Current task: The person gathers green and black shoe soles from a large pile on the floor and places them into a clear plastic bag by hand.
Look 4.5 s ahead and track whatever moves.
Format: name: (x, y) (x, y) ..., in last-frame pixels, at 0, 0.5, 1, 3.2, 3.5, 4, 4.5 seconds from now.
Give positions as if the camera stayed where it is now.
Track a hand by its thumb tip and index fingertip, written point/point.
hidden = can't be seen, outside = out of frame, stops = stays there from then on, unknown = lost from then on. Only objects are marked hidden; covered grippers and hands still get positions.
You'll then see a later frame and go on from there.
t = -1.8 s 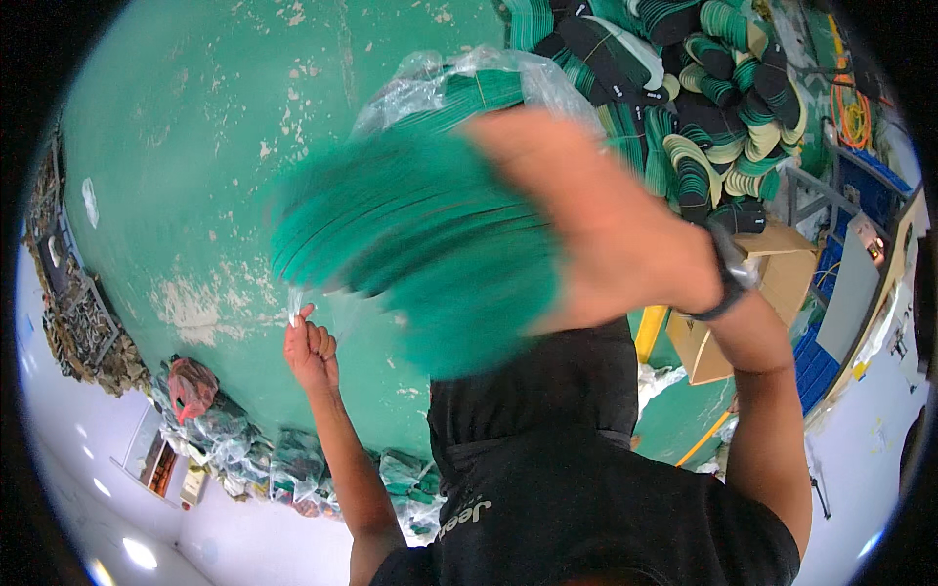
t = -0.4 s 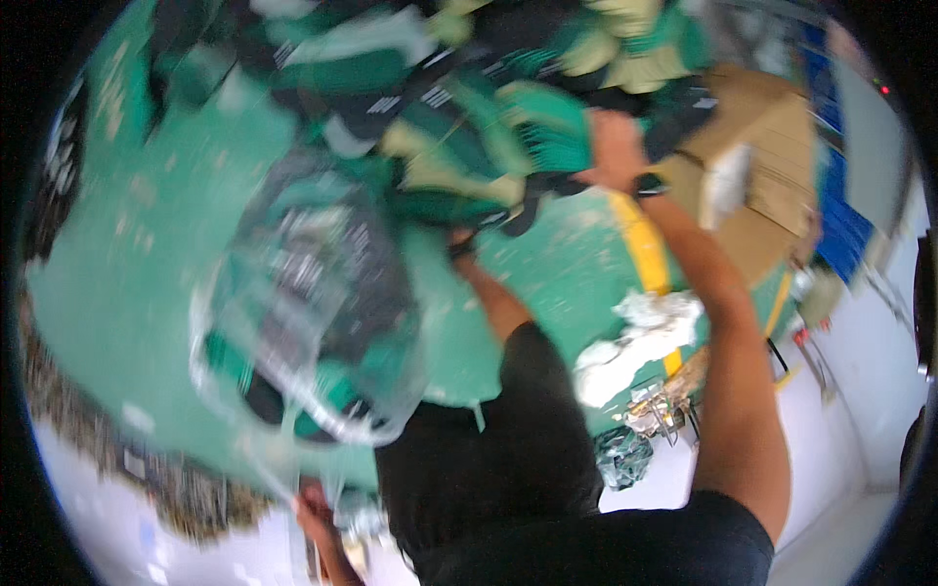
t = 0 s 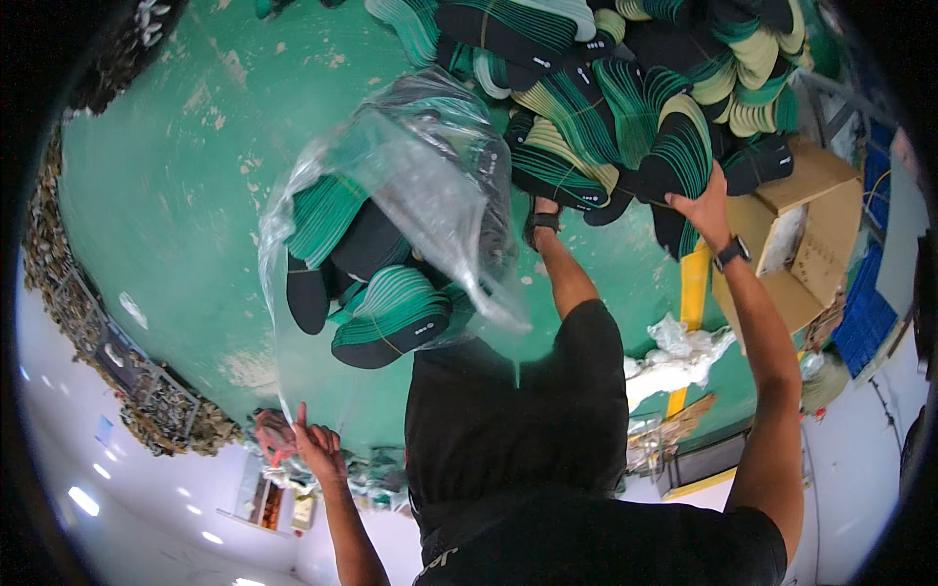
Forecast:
clear plastic bag of soles: (393, 227) (346, 253) (359, 293) (378, 247) (383, 263) (413, 252) (455, 265)
bundle of green, black and yellow soles: (677, 164) (351, 370) (361, 285) stops
bundle of green and tan soles: hidden hidden hidden (478, 431) (394, 263) (449, 259) (373, 215)
left hand: (292, 422)/(306, 403) (275, 415)/(286, 387) (290, 416)/(302, 390) (498, 186)/(501, 146) (466, 194)/(486, 165) (508, 203)/(506, 178) (463, 266)/(473, 236)
right hand: (673, 195)/(711, 155) (347, 462)/(251, 392) (470, 305)/(503, 272) (516, 483)/(494, 410) (420, 329)/(419, 247) (463, 308)/(495, 265) (472, 386)/(488, 356)

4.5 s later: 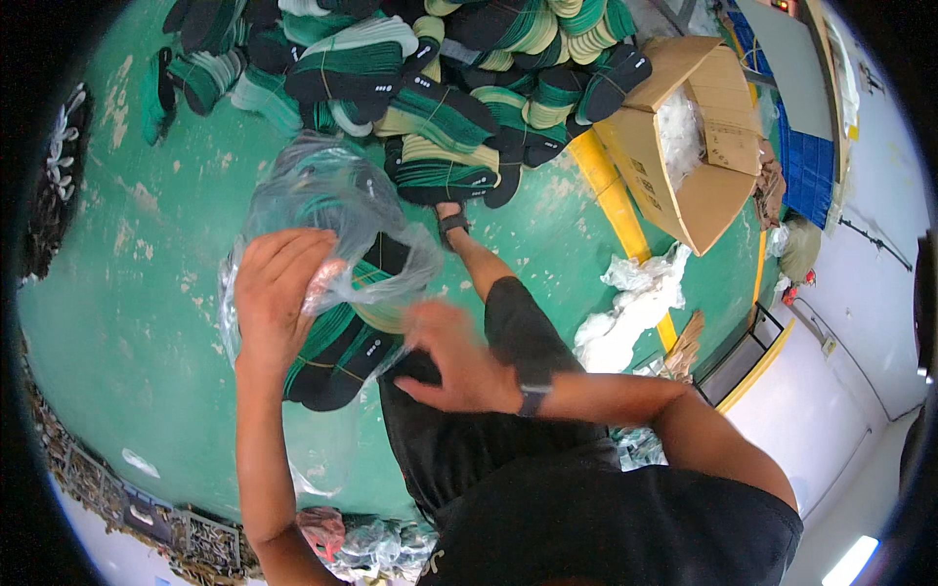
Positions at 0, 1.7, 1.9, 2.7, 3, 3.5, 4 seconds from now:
clear plastic bag of soles: (330, 264) (349, 277) (354, 281) (274, 347) (279, 354) (294, 329) (295, 345)
bundle of black-topped green soles: (440, 114) (434, 148) (411, 160) (260, 421) (310, 330) (347, 270) (335, 299)
left hand: (335, 262)/(333, 237) (330, 466)/(315, 469) (322, 485)/(318, 481) (289, 481)/(284, 460) (293, 483)/(289, 462) (292, 482)/(292, 463) (296, 480)/(298, 465)
right hand: (410, 371)/(409, 339) (411, 149)/(433, 107) (404, 174)/(425, 129) (347, 434)/(239, 391) (366, 345)/(309, 295) (359, 274)/(357, 219) (373, 263)/(382, 258)

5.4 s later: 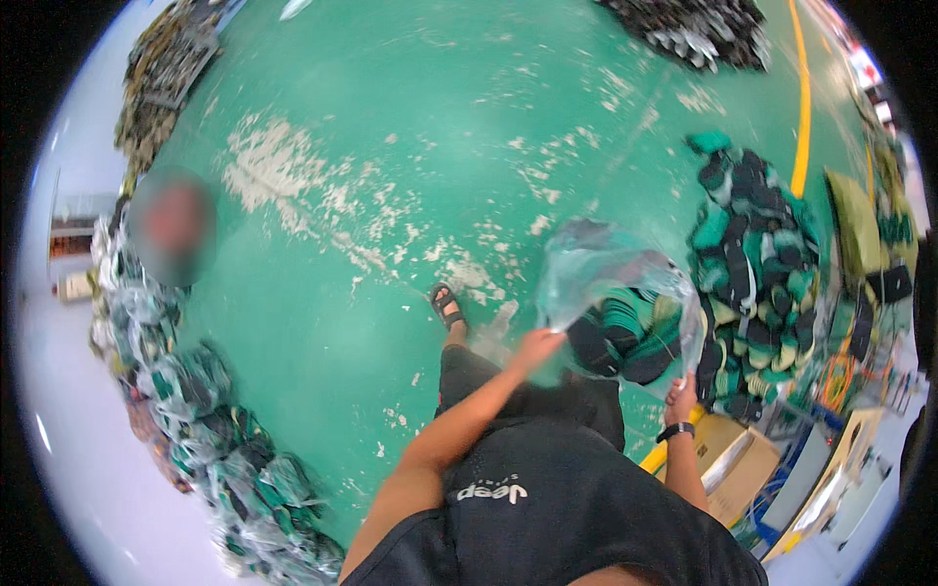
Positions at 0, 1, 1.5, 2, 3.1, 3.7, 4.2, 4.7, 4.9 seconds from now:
clear plastic bag of soles: (616, 300) (376, 322) (254, 368) (236, 406) (174, 359) (189, 369) (193, 363) stops
bundle of green and black soles: (594, 349) (341, 363) (243, 407) (225, 424) (156, 375) (177, 390) (173, 376) (177, 370) (180, 372)
bundle of green, black and yellow soles: (623, 322) (342, 338) (232, 388) (220, 422) (156, 377) (173, 387) (170, 375) stops
bundle of green and tan soles: hidden hidden hidden (209, 412) (151, 373) (158, 369) (163, 366) stops
bundle of black-topped green soles: (657, 349) (356, 351) (217, 374) (201, 403) (142, 363) (159, 371) (159, 359) stops
left hand: (565, 338)/(559, 347) (295, 365)/(300, 366) (233, 430)/(235, 426) (229, 446)/(229, 443) (162, 399)/(162, 397) (174, 407)/(174, 405) (173, 397)/(177, 394) (177, 392)/(180, 389) (180, 392)/(181, 389)
right hand: (692, 373)/(678, 384) (380, 373)/(387, 362) (207, 354)/(211, 361) (191, 383)/(193, 384) (136, 359)/(139, 353) (155, 359)/(156, 358) (158, 356)/(160, 355) (159, 349)/(163, 343) (159, 349)/(162, 344)

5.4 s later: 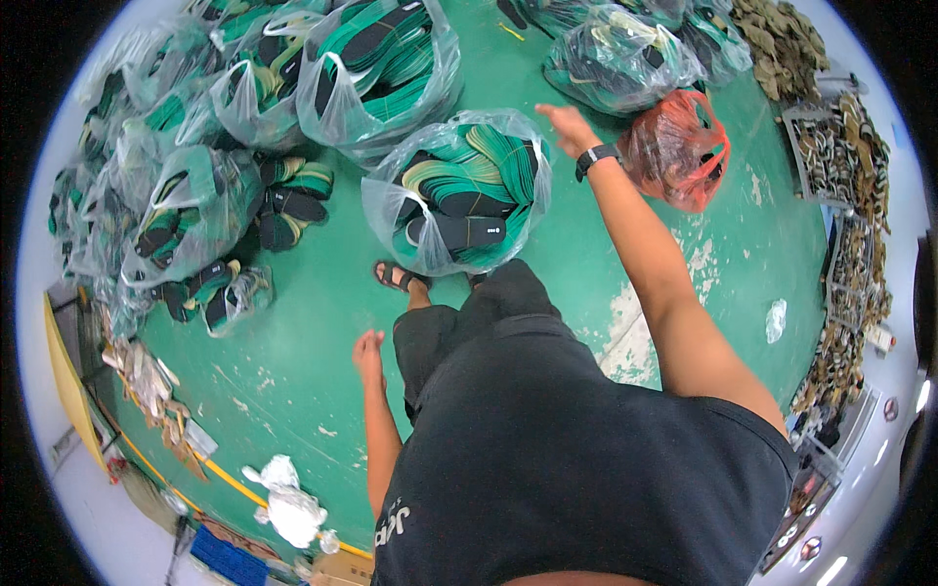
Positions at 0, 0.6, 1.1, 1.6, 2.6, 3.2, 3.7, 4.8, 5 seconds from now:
empty clear plastic bag: hidden hidden (295, 500) (295, 500) (285, 526) (257, 563) (248, 540) (235, 566) (250, 570)
left hand: (372, 334)/(375, 332) (415, 450)/(412, 444) (410, 488)/(413, 480) (360, 538)/(361, 532) (319, 531)/(325, 529) (313, 530)/(322, 527) (271, 544)/(269, 538) (262, 549)/(261, 540) (261, 566)/(256, 560)
right hand: (542, 110)/(545, 113) (449, 315)/(455, 311) (273, 422)/(276, 415) (293, 508)/(294, 502) (289, 532)/(285, 528) (245, 563)/(246, 562) (257, 552)/(259, 550) outside (232, 581)/(235, 582)

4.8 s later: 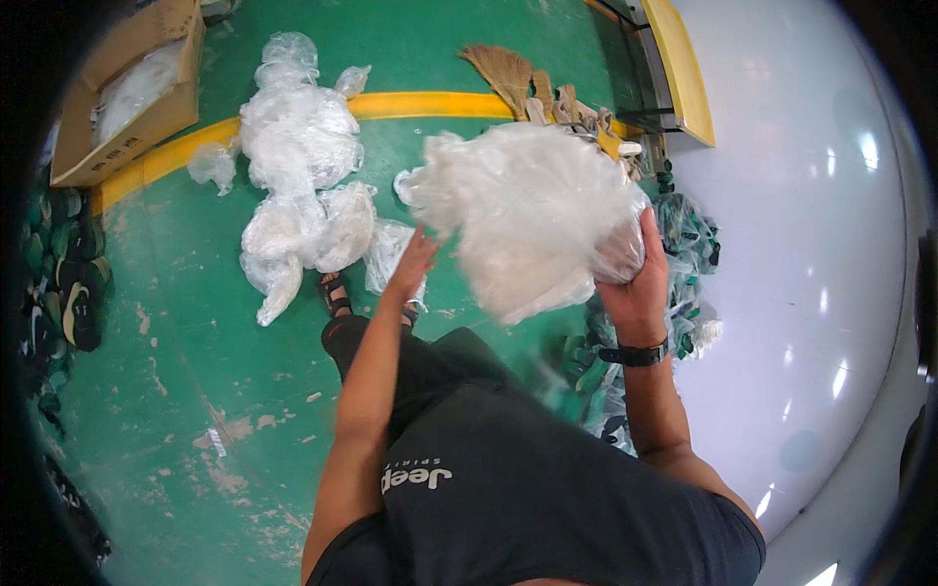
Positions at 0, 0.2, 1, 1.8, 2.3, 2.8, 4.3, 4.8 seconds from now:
empty clear plastic bag: (528, 217) (481, 251) (426, 308) (399, 273) (430, 329) (453, 477) (404, 392) (385, 449)
left hand: (415, 243)/(409, 224) (429, 250)/(439, 231) (386, 279)/(385, 256) (381, 300)/(395, 299) (260, 363)/(263, 356) (266, 488)/(254, 470) (266, 448)/(258, 429) (259, 559)/(243, 546)
right hand: (636, 196)/(618, 206) (586, 255)/(581, 274) (493, 314)/(491, 282) (407, 344)/(402, 311) (538, 305)/(554, 267) (502, 457)/(475, 472) (612, 365)/(610, 347) (578, 361)/(573, 340)

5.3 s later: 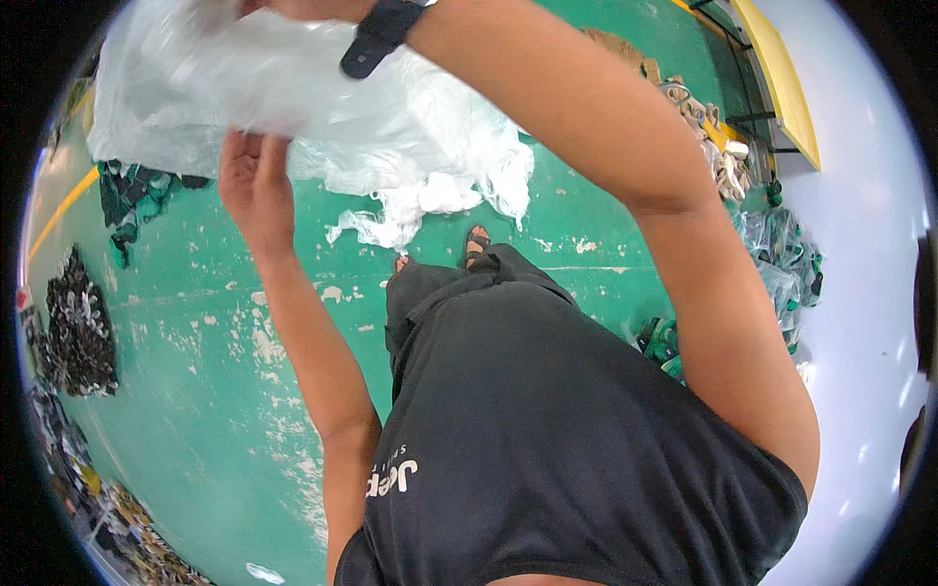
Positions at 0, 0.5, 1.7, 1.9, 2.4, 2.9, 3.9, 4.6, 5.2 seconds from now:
empty clear plastic bag: (278, 95) (287, 210) (260, 382) (250, 397) (222, 418) (163, 362) (68, 366) (96, 380) (105, 346)
left hand: (244, 156)/(221, 137) (202, 233)/(214, 231) (329, 420)/(317, 414) (283, 435)/(281, 431) (172, 426)/(173, 427) (166, 402)/(163, 396) (68, 412)/(70, 413) (109, 369)/(114, 372) (108, 352)/(113, 351)
right hand: (203, 18)/outside (350, 241)/(325, 156) (187, 414)/(201, 417) (182, 375)/(173, 367) (182, 409)/(156, 381) (120, 324)/(124, 321) (58, 351)/(58, 349) (88, 345)/(90, 345) (111, 290)/(108, 271)

